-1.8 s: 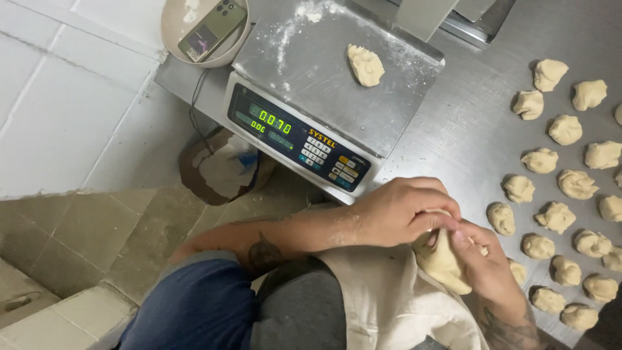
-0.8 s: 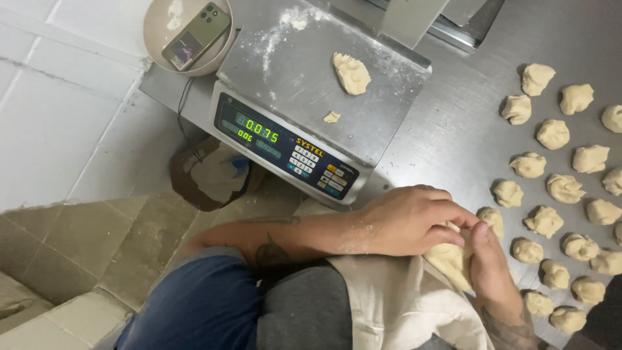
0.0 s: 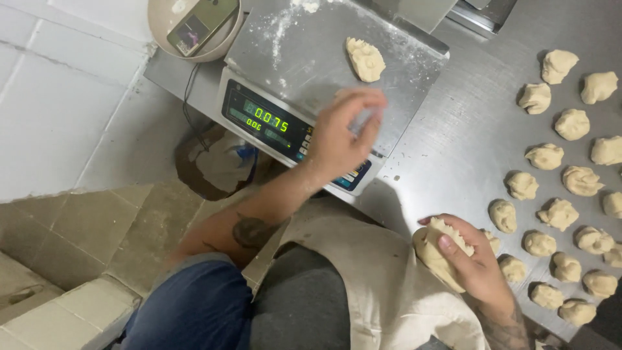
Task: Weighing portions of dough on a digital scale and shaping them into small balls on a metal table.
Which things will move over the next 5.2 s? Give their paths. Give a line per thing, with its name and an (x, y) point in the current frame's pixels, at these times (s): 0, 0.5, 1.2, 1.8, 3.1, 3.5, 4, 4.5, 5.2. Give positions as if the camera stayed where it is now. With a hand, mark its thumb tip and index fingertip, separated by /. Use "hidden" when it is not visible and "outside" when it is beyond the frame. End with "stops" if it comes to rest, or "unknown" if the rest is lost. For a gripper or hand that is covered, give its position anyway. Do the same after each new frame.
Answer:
large dough lump: (439, 253) (436, 254) (458, 260) (501, 280) hidden (453, 223) (475, 250) (457, 228) (466, 233)
dough portion: (365, 59) (365, 59) (356, 59) (511, 126) (518, 129) stops
left hand: (383, 121)/(388, 109) (430, 204)/(434, 183) (365, 57)/(342, 41) (506, 133)/(516, 123) (538, 227)/(481, 224) (492, 245)/(491, 226) (532, 273)/(500, 251) (504, 231)/(478, 224) (379, 96)/(374, 68)
right hand: (440, 235)/(424, 218) (447, 230)/(428, 202) (469, 240)/(448, 214) (511, 264)/(493, 237) (405, 250)/(417, 195) (387, 234)/(404, 192) (417, 237)/(475, 177) (404, 212)/(412, 200) (463, 216)/(437, 204)

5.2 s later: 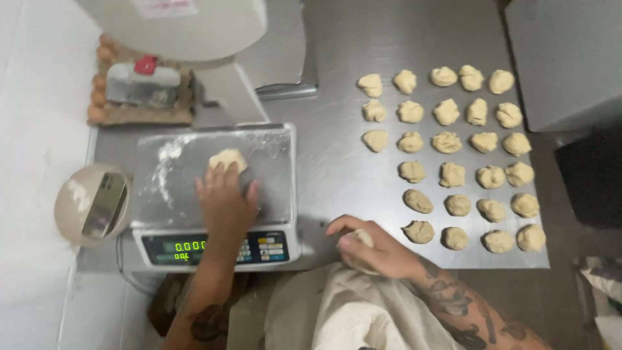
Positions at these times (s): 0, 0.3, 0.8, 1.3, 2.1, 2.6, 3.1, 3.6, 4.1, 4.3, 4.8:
large dough lump: (360, 248) (373, 251) (364, 262) (401, 265) (299, 237) (321, 233) (365, 253) (398, 256) (432, 253) (449, 248) (453, 238)
dough portion: (227, 161) (220, 163) (220, 163) (235, 157) (303, 252) (234, 192) (234, 192) (230, 179) (372, 186) (383, 163) (385, 166)
left hand: (254, 182)/(239, 167) (362, 231)/(362, 207) (363, 235)/(352, 231) (222, 156)/(216, 157) (254, 231)/(252, 224) (302, 269)/(301, 260) (357, 240)/(352, 229) (272, 178)/(258, 162) (383, 186)/(379, 170) (392, 166)/(390, 153) (405, 192)/(397, 172)
right hand: (344, 238)/(330, 238) (385, 184)/(346, 184) (365, 195)/(336, 200) (417, 206)/(412, 262) (294, 257)/(297, 266) (323, 246)/(317, 215) (357, 263)/(344, 248) (389, 228)/(380, 233) (427, 223)/(414, 227) (448, 221)/(434, 224) (475, 212)/(439, 205)

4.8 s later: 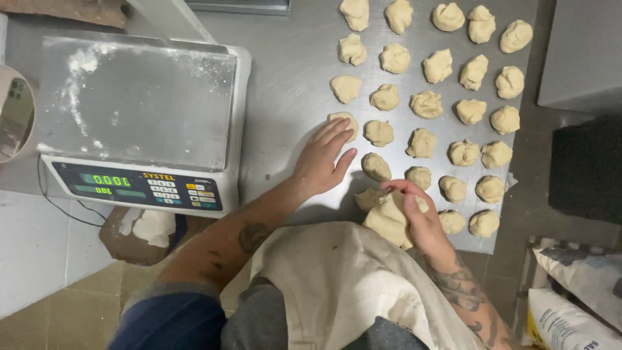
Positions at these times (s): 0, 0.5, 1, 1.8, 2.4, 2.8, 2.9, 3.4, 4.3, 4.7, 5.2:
large dough lump: (391, 218) (349, 225) (317, 189) (244, 221) (268, 250) (264, 237) (251, 289) (257, 246) (279, 233) (294, 233) (371, 325)
dough portion: hidden hidden hidden (157, 95) (157, 95) (157, 95) (157, 95) (157, 95) (157, 95) (169, 96) (312, 185)
left hand: (358, 158)/(355, 133) (360, 204)/(352, 197) (321, 187)/(299, 188) (207, 132)/(210, 133) (261, 224)/(266, 212) (244, 181)/(246, 181) (231, 147)/(229, 154) (251, 211)/(264, 204) (206, 140)/(194, 133) (183, 93)/(162, 87) (323, 196)/(324, 177)
right hand: (418, 196)/(389, 178) (407, 182)/(364, 155) (290, 218)/(288, 179) (239, 220)/(240, 169) (299, 193)/(283, 164) (260, 237)/(280, 265) (245, 273)/(261, 290) (261, 202)/(272, 156) (279, 199)/(272, 197) (295, 201)/(287, 200) (416, 293)/(356, 344)

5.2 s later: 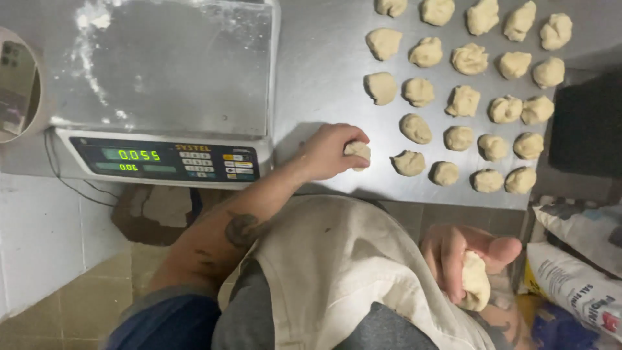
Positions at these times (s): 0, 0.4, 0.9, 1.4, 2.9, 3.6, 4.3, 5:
large dough lump: (473, 282) (523, 281) (402, 195) (344, 170) (324, 200) (318, 239) (353, 217) (351, 222)
dough portion: (357, 151) (364, 141) (373, 130) stops
left hand: (368, 162)/(367, 143) (385, 159)/(387, 131) (398, 184)/(405, 159) (361, 155)/(339, 156) (320, 194)/(321, 178) (264, 112)/(258, 95) (348, 204)/(352, 189) (218, 85)/(201, 65)
right hand: (527, 247)/(455, 302) (576, 233)/(508, 277) (490, 163)/(437, 113) (329, 195)/(331, 142) (338, 170)/(338, 122) (311, 232)/(326, 246) (352, 184)/(340, 146) (347, 197)/(334, 218)

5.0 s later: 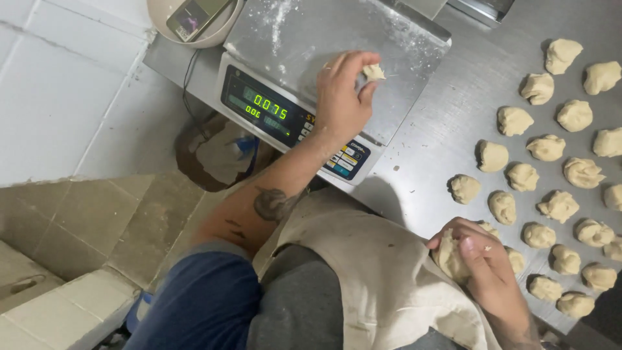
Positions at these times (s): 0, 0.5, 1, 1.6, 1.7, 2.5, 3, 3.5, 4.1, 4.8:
large dough lump: (451, 257) (447, 252) (446, 247) (459, 311) (467, 313) (521, 318) (475, 263) (443, 191) (424, 216) (432, 219)
dough portion: (335, 81) (335, 81) (368, 76) (370, 229) (368, 233) (469, 231) hidden hidden hidden hidden
left hand: (381, 86)/(382, 65) (447, 237)/(455, 225) (370, 93)/(377, 75) (385, 215)/(410, 214) (376, 228)/(402, 227) (463, 237)/(482, 228) (502, 248)/(486, 247) (496, 201)/(458, 190) (384, 113)/(385, 107) (469, 191)/(435, 191)
right hand: (466, 234)/(427, 245) (461, 225)/(439, 203) (464, 226)/(431, 220) (501, 314)/(472, 294) (506, 321)/(473, 297) (586, 336)/(531, 282) (454, 278)/(491, 202) (394, 199)/(389, 179) (405, 215)/(429, 165) (419, 202)/(416, 218)

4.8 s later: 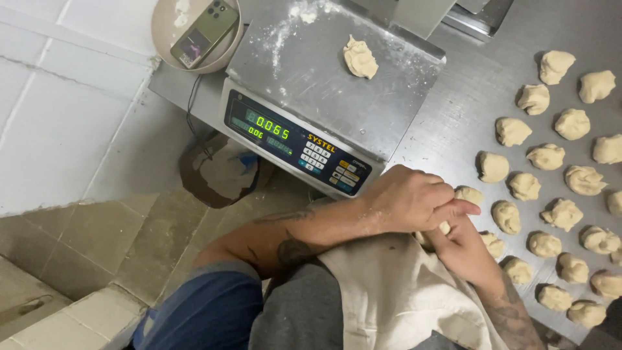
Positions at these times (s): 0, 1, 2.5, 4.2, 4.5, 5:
large dough lump: (434, 233) (514, 296) (462, 275) outside outside outside
dough portion: (360, 58) (360, 58) (360, 58) (389, 66) (400, 65) outside
left hand: (468, 206)/(436, 206) (417, 130)/(420, 119) (396, 199)/(402, 194) (373, 98)/(375, 54) (395, 59)/(382, 62) (582, 175)/(587, 172)
right hand: (421, 216)/(418, 233) (520, 261)/(502, 282) (404, 198)/(381, 212) outside/(483, 339) outside outside/(554, 334)

